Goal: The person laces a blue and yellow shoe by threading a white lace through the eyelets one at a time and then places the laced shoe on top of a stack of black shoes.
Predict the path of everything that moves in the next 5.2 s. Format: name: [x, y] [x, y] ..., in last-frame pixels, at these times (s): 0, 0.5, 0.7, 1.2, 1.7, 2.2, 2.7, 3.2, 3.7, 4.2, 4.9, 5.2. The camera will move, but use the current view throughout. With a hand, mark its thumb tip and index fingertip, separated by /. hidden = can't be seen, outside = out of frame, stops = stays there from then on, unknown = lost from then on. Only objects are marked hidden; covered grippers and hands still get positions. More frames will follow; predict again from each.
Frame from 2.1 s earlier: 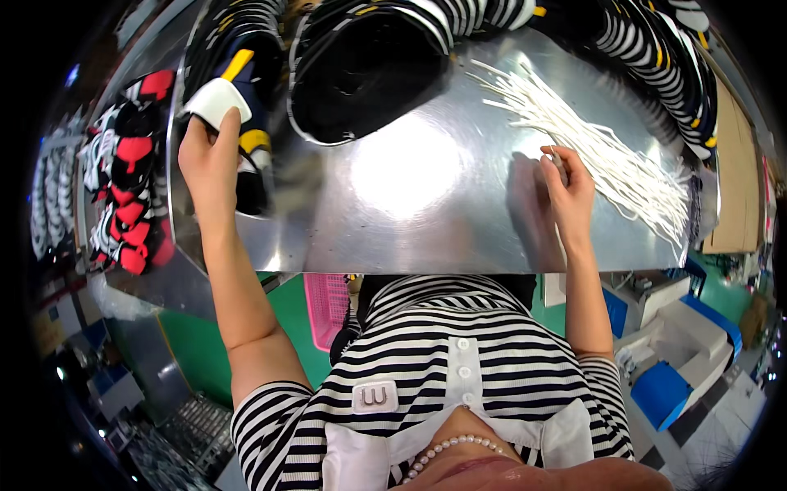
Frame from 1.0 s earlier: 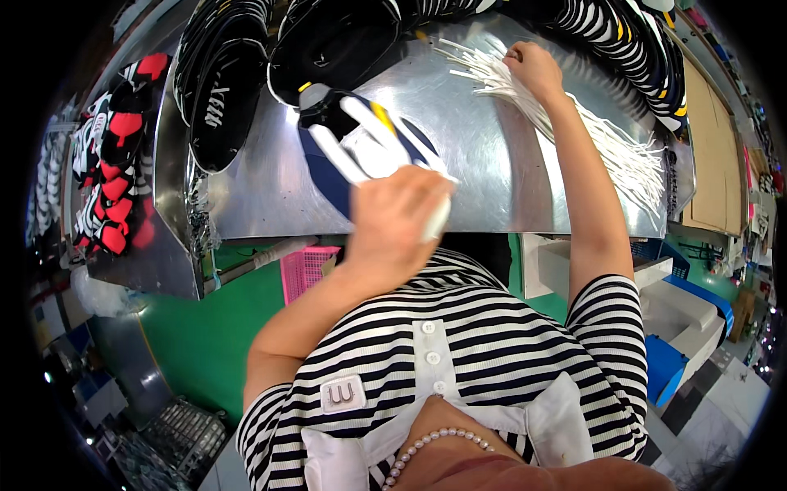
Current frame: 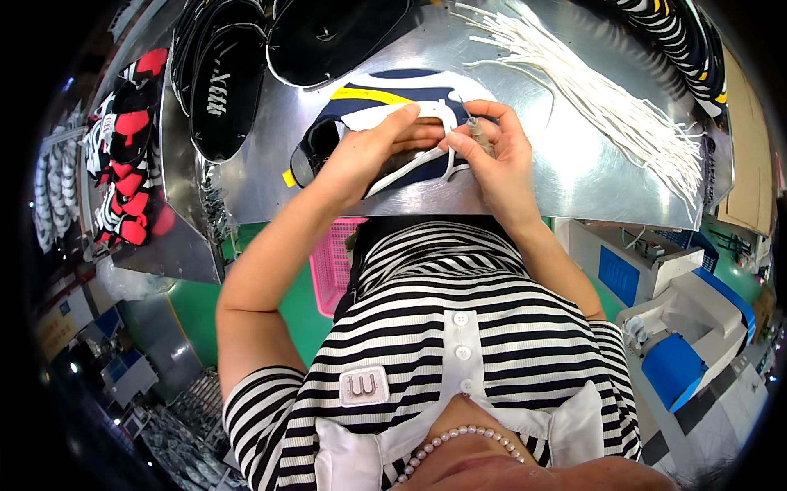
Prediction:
navy, white and yellow shoe upper: [387, 129] [393, 126] [391, 127] [387, 150] [396, 110] [376, 91] [418, 125] [420, 120] [425, 123] stops
white shoelace: [450, 150] [448, 155] [443, 169] [447, 181] [474, 152] [430, 117] [463, 188] [473, 174] [477, 156] [468, 134] [473, 147] [460, 96]
small lacing awl: [478, 133] [478, 141] [470, 142] [447, 127] [510, 82] [464, 150] [524, 178] [493, 105] [500, 160] [473, 145] [482, 150] [503, 138]
left hand: [415, 107]/[431, 124] [435, 126]/[437, 115] [429, 127]/[432, 119] [446, 150]/[445, 130] [422, 151]/[404, 115] [394, 129]/[388, 112] [436, 150]/[436, 134] [457, 138]/[443, 129] [454, 130]/[443, 125] [451, 144]/[450, 130] [451, 133]/[441, 123] [451, 144]/[464, 128]
right hand: [450, 135]/[465, 108] [448, 144]/[471, 114] [466, 141]/[468, 136] [448, 129]/[455, 120] [472, 93]/[485, 76] [441, 159]/[448, 154] [497, 190]/[498, 177] [467, 107]/[473, 93] [478, 156]/[491, 153] [476, 152]/[485, 147] [479, 156]/[489, 152] [463, 149]/[468, 136]

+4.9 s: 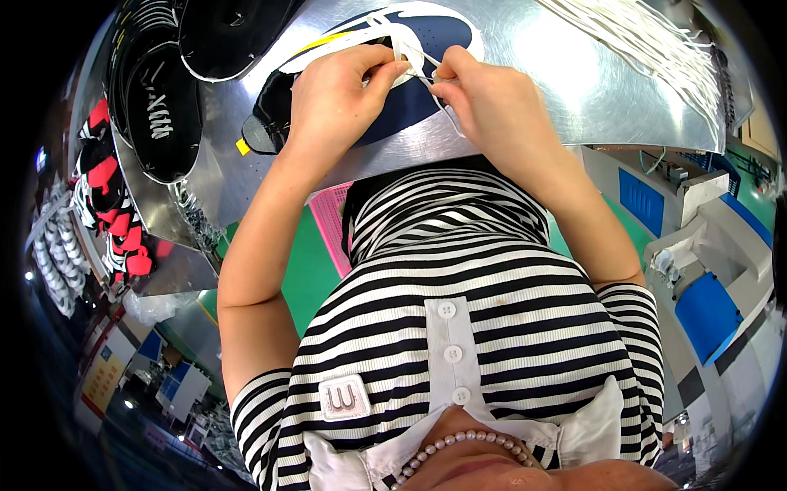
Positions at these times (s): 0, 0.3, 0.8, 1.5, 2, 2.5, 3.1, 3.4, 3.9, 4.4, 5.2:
navy, white and yellow shoe upper: [366, 71] [365, 75] [356, 75] [364, 89] [372, 87] [396, 75] [396, 76] [391, 88] [380, 90] [382, 89] [375, 85]
white shoelace: [430, 80] [396, 27] [432, 138] [436, 147] [432, 147] [281, 89] [451, 82] [449, 94] [447, 105] [441, 104] [438, 90]
small lacing awl: [440, 81] [462, 61] [501, 29] [496, 43] [512, 48] [538, 41] [491, 48] [474, 53] [458, 66] [473, 82] [448, 30]
left hand: [400, 71]/[388, 63] [399, 84]/[410, 61] [384, 96]/[386, 94] [379, 86]/[378, 81] [339, 79]/[334, 80] [191, 133]/[192, 118] [394, 34]/[394, 16] [402, 48]/[415, 75] [415, 68]/[408, 66] [413, 72]/[405, 68] [410, 73]/[400, 54]
right hand: [439, 89]/[451, 81] [420, 86]/[422, 69] [448, 48]/[477, 17] [439, 57]/[475, 36] [460, 57]/[486, 41] [505, 38]/[517, 42] [456, 59]/[454, 51] [441, 65]/[449, 37] [430, 80]/[443, 44] [448, 82]/[457, 65] [436, 39]/[436, 27]

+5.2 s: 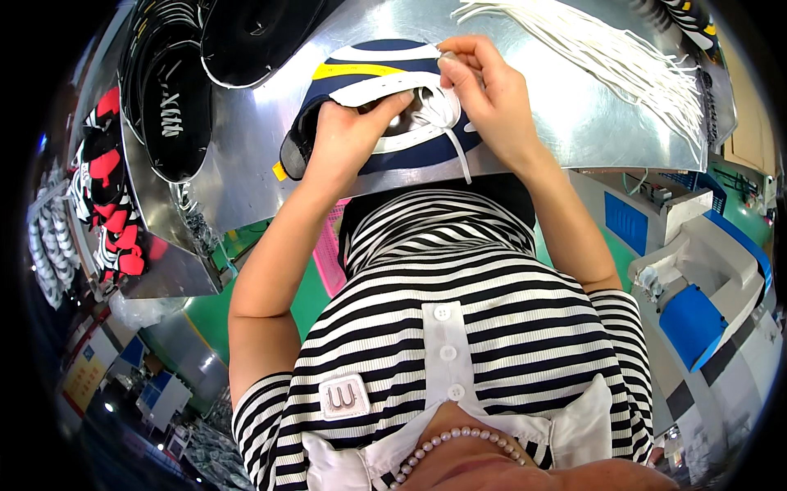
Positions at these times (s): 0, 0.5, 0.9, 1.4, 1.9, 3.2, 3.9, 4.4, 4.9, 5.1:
navy, white and yellow shoe upper: [384, 106] [384, 110] [390, 101] [397, 113] [396, 113] [396, 96] [389, 113] [385, 126] stops
white shoelace: [440, 113] [438, 105] [434, 100] [469, 101] [438, 114] [432, 92] [440, 145] [439, 130] stops
small lacing awl: [453, 59] [439, 46] [444, 40] [450, 45] [459, 35] hidden [449, 115] [445, 85] [455, 101] [454, 112]
left hand: [416, 96]/[407, 78] [178, 211]/[180, 198] [402, 84]/[387, 72] [236, 114]/[230, 103] [408, 145]/[400, 141] [424, 149]/[428, 127] [422, 162]/[417, 149] [422, 131]/[369, 82] [403, 115]/[377, 93] [401, 115]/[380, 93]
right hand: [442, 66]/[442, 55] [431, 52]/[440, 43] [434, 44]/[442, 41] [444, 47]/[455, 47] [458, 43]/[454, 38] [432, 130]/[443, 127] [427, 120]/[418, 104] [412, 99]/[410, 80] [437, 104]/[442, 90] [435, 113]/[442, 100]

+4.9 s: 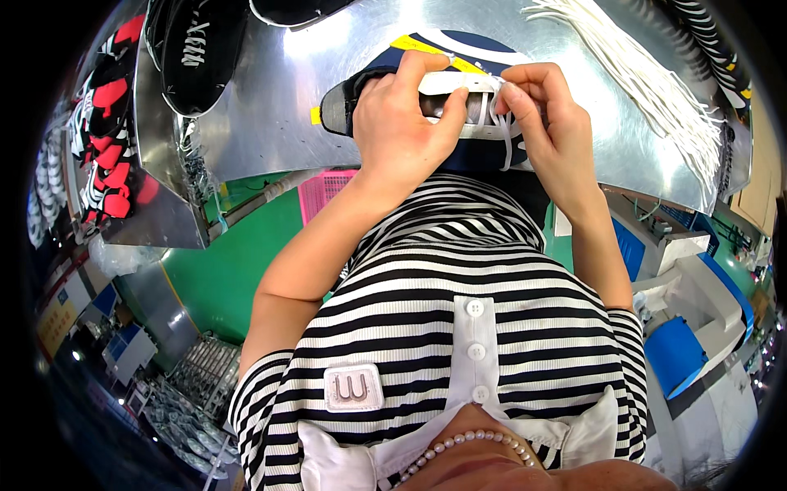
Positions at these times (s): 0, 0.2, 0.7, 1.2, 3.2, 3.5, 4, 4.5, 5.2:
navy, white and yellow shoe upper: [437, 98] [438, 98] [434, 83] [460, 80] [464, 64] [469, 64] [461, 67] [462, 57] [461, 85]
white shoelace: [492, 113] [489, 116] [463, 107] [497, 85] [518, 65] [514, 63] [506, 71] [484, 134] [477, 101]
small lacing awl: [519, 93] [515, 104] [459, 55] [554, 101] [548, 71] [540, 128] [516, 112] [486, 93] [496, 62]
left hand: [458, 94]/[438, 65] [457, 93]/[442, 65] [446, 96]/[451, 60] [445, 77]/[433, 42] [495, 96]/[479, 73] [495, 96]/[476, 73] [495, 110]/[486, 96] [461, 111]/[463, 106] [468, 117]/[471, 86]
right hand: [501, 91]/[507, 80] [496, 99]/[505, 89] [464, 87]/[486, 73] [524, 92]/[541, 93] [527, 63]/[539, 50] [530, 116]/[535, 110] [502, 100]/[516, 96] [512, 103]/[503, 77] unknown

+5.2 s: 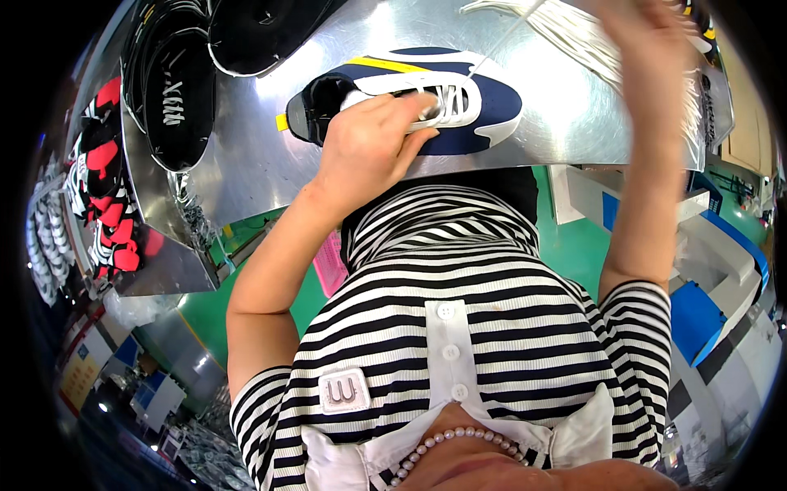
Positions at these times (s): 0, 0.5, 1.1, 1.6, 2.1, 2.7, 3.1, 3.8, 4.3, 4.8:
navy, white and yellow shoe upper: [412, 101] [388, 102] [386, 101] [393, 114] [397, 101] [401, 97] [395, 95] [396, 95] [397, 95] [405, 116]
white shoelace: [431, 112] [424, 94] [430, 96] [432, 116] [414, 99] [422, 102] [426, 93] [430, 85] [431, 87] [449, 114]
small lacing awl: [439, 71] [442, 53] [462, 82] [483, 84] [460, 110] [461, 145] [450, 126] [458, 129] [447, 131] [488, 80]
left hand: [426, 129]/[420, 99] [409, 80]/[379, 57] [411, 87]/[381, 59] [405, 107]/[388, 70] [412, 105]/[386, 56] [399, 80]/[384, 56] [395, 131]/[390, 108] [415, 122]/[398, 105] [420, 133]/[411, 108] [421, 156]/[417, 135]

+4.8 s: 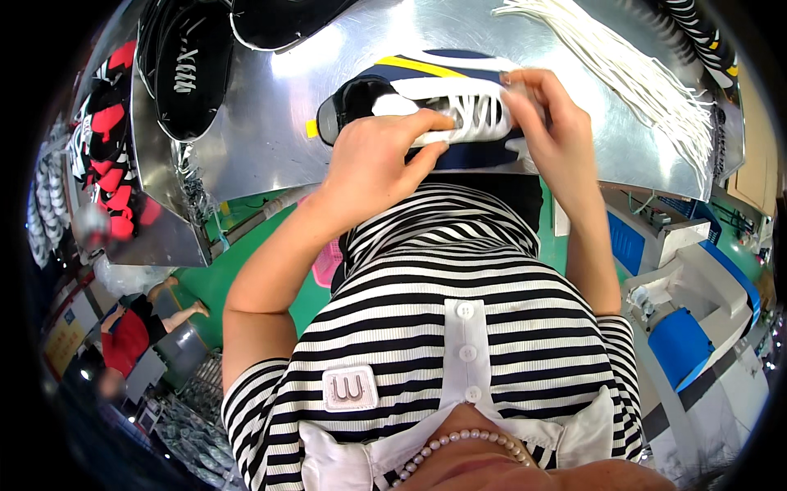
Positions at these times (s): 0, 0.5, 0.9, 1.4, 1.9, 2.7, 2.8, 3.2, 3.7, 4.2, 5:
navy, white and yellow shoe upper: [430, 108] [429, 121] [426, 125] [401, 124] [212, 54] [197, 86] [212, 104] [219, 46] [197, 22] [200, 38] [140, 49]
navy, white and yellow shoe upper: [288, 17] [288, 17] [288, 17] [288, 17] [288, 17] [288, 17] [288, 17] [288, 17] [288, 17] [288, 17] outside
white shoelace: [475, 113] [465, 124] [452, 126] [436, 106] hidden hidden hidden [213, 62] [203, 53] [192, 44] [132, 49]
small lacing awl: [519, 86] [509, 69] [491, 64] [469, 60] [477, 64] [475, 72] [478, 74] [476, 77] [489, 94] outside hidden
stack of nested shoe uppers: [162, 27] [162, 27] [162, 27] [162, 27] [162, 27] [162, 27] [162, 27] outside outside outside hidden
left hand: [440, 152]/[439, 130] [436, 111]/[413, 114] [417, 101]/[405, 105] [350, 147]/[361, 126] [230, 66]/[222, 65] [245, 47]/[222, 56] [250, 62]/[229, 73] outside outside outside [308, 25]/outside
right hand: [506, 99]/[505, 92] [498, 69]/[500, 60] [500, 73]/[499, 59] [458, 60]/[457, 51] [472, 61]/[467, 61] [473, 71]/[466, 66] [473, 72]/[466, 66] [471, 79]/[466, 69] [480, 92]/[480, 79] outside unknown

